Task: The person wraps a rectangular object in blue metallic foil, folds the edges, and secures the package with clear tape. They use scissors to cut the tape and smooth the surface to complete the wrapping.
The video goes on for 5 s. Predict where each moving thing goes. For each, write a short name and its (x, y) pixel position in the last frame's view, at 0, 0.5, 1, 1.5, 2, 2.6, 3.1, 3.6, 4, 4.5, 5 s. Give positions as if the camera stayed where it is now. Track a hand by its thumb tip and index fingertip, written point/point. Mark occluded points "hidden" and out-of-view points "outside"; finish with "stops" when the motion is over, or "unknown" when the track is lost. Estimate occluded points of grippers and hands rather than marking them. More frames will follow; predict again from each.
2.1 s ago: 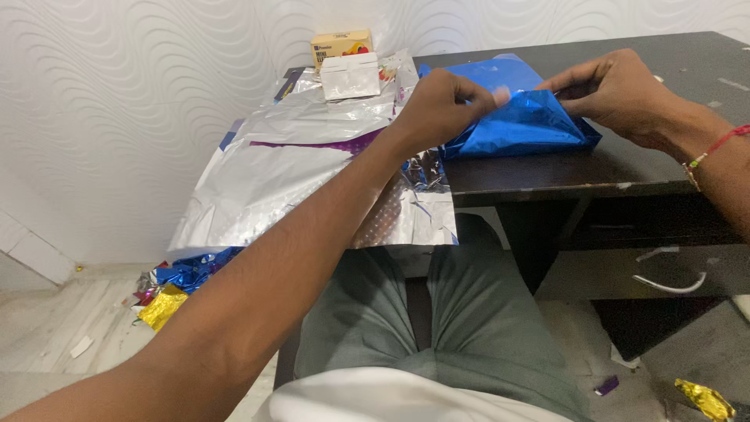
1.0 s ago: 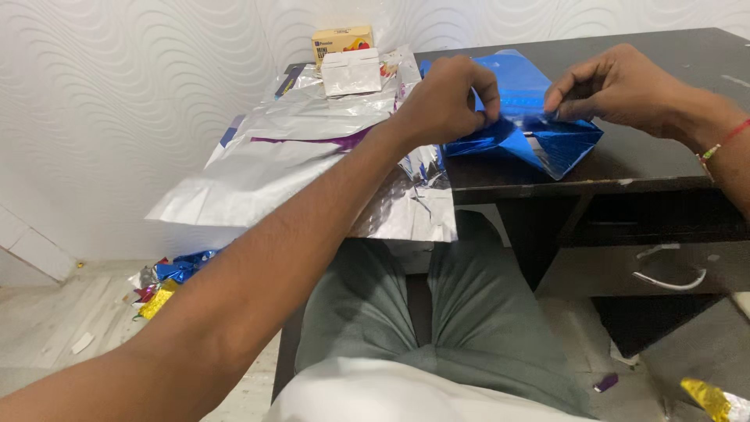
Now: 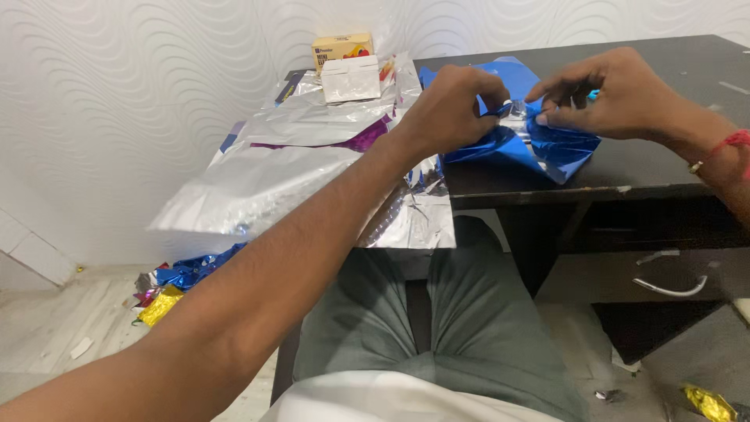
left hand: (498, 122)/(506, 104) (498, 126)/(503, 110) (479, 123)/(501, 111) (483, 128)/(493, 121) (483, 128)/(492, 126) (492, 169)/(493, 137) (492, 146)/(485, 140) (483, 126)/(479, 120) (495, 122)/(482, 119) (492, 120)/(479, 111) (485, 117)/(491, 109)
right hand: (545, 125)/(538, 108) (543, 118)/(541, 110) (546, 123)/(536, 119) (552, 126)/(539, 123) (551, 128)/(535, 124) (584, 178)/(557, 126) (570, 190)/(559, 130) (556, 130)/(552, 117) (533, 116)/(549, 117) (530, 121)/(537, 113) (529, 123)/(539, 110)

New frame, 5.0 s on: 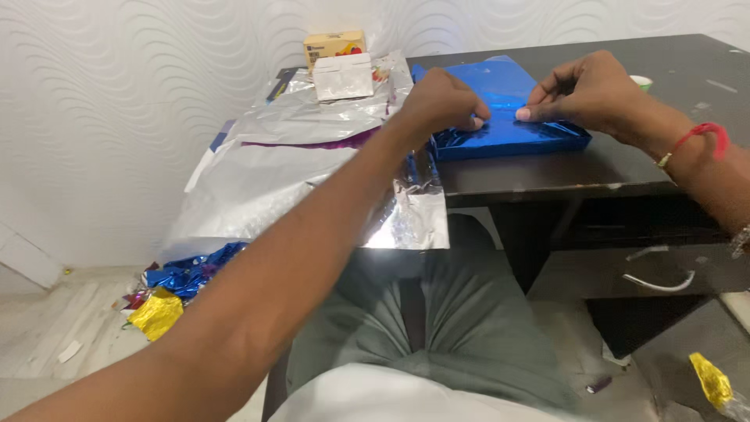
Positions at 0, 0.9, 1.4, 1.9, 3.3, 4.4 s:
left hand: (483, 115)/(490, 107) (465, 126)/(509, 115) (481, 127)/(506, 121) (482, 122)/(510, 110) (469, 119)/(504, 100) (474, 118)/(511, 110)
right hand: (528, 121)/(537, 108) (537, 128)/(536, 115) (550, 139)/(545, 115) (541, 140)/(543, 116) (529, 117)/(545, 104) (611, 84)/(628, 61)

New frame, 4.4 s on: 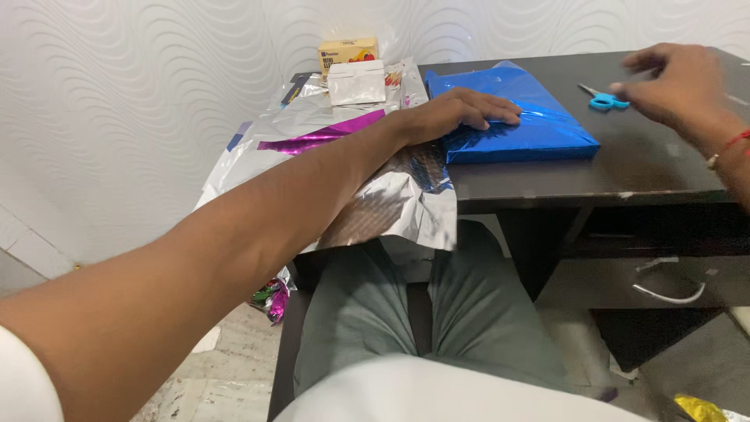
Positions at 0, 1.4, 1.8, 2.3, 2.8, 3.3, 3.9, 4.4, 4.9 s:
left hand: (482, 126)/(518, 119) (488, 124)/(491, 121) (492, 126)/(495, 102) (498, 112)/(493, 102) (494, 110)/(492, 105) (494, 111)/(482, 105) (494, 110)/(487, 104) (496, 109)/(484, 103) (497, 124)/(488, 110)
right hand: (616, 95)/(633, 74) (531, 125)/(530, 111) (518, 119)/(526, 102) (516, 123)/(518, 105) (516, 123)/(518, 106) (514, 123)/(517, 107) stops

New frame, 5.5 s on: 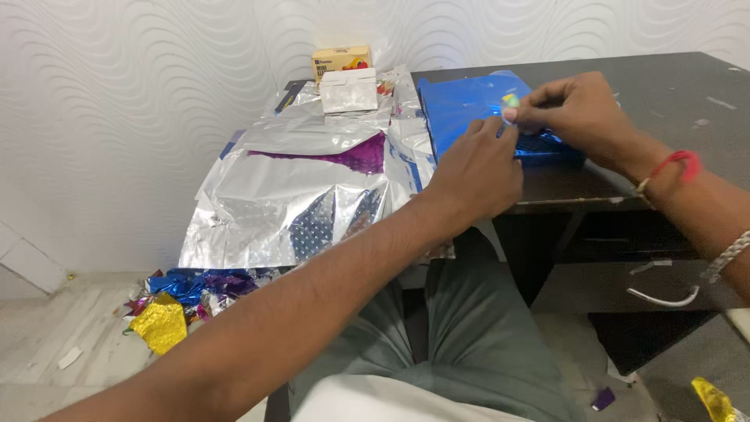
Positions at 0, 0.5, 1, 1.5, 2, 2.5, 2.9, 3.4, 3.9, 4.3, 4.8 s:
small roll of clear tape: (511, 105) (550, 85) (550, 92) (552, 98) (546, 99) (551, 114) (564, 113) (552, 111) (555, 117) (543, 112) (544, 125)
left hand: (518, 163)/(510, 135) (548, 166)/(518, 140) (534, 139)/(511, 143) (524, 141)/(515, 139) (543, 150)/(531, 116) (552, 163)/(525, 132) (556, 175)/(523, 131) (559, 175)/(516, 133) (559, 177)/(514, 136) (558, 176)/(516, 140) (553, 171)/(517, 135)
right hand: (515, 118)/(520, 112) (567, 91)/(560, 75) (558, 93)/(549, 86) (553, 110)/(547, 98) (553, 108)/(549, 95) (556, 117)/(554, 102) (553, 117)/(559, 104) (547, 113)/(555, 101) (548, 121)/(555, 106) (546, 111)/(552, 100) (547, 122)/(551, 111)

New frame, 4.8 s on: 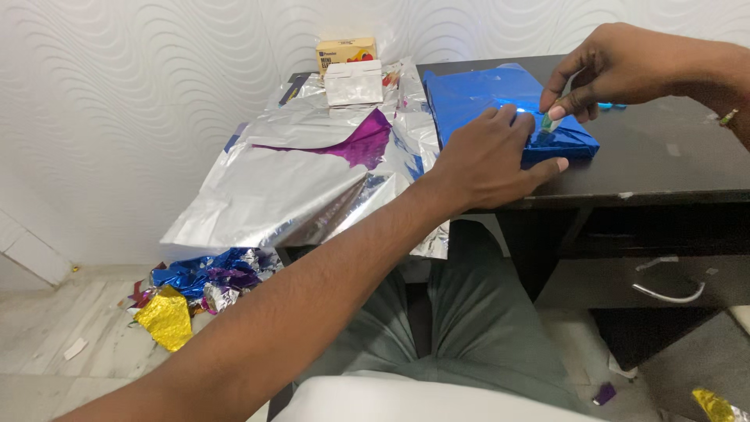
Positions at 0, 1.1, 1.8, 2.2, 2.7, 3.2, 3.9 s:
small roll of clear tape: (551, 118) (556, 116) (570, 102) stops
left hand: (560, 165)/(523, 129) (584, 181)/(543, 123) (582, 183)/(534, 132) (583, 179)/(542, 131) (589, 188)/(537, 125) (598, 187)/(552, 123) (592, 182)/(552, 124)
right hand: (554, 115)/(559, 105) (556, 115)/(560, 105) (565, 119)/(561, 103) (563, 117)/(564, 102) (567, 122)/(569, 103) (579, 115)/(570, 98) (581, 113)/(568, 96)

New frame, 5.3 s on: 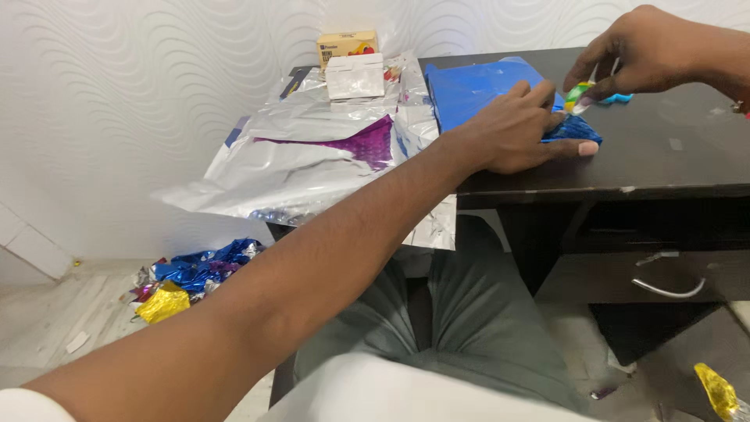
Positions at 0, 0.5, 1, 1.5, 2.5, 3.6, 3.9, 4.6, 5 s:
blue-handled scissors: (613, 97) (613, 97) (613, 97) (613, 97) (632, 113) (631, 124) (631, 124) (597, 127) (596, 127)
left hand: (590, 151)/(553, 126) (552, 110)/(546, 67) (566, 123)/(569, 95) (558, 126)/(584, 95) (548, 130)/(590, 87) (551, 130)/(583, 104) (553, 129)/(586, 93) stops
right hand: (595, 96)/(581, 77) (599, 88)/(584, 67) (599, 86)/(592, 39) (613, 73)/(607, 47) (647, 117)/(648, 109) (647, 130)/(660, 113) (644, 140)/(662, 122) (606, 138)/(626, 134) (613, 139)/(625, 133)

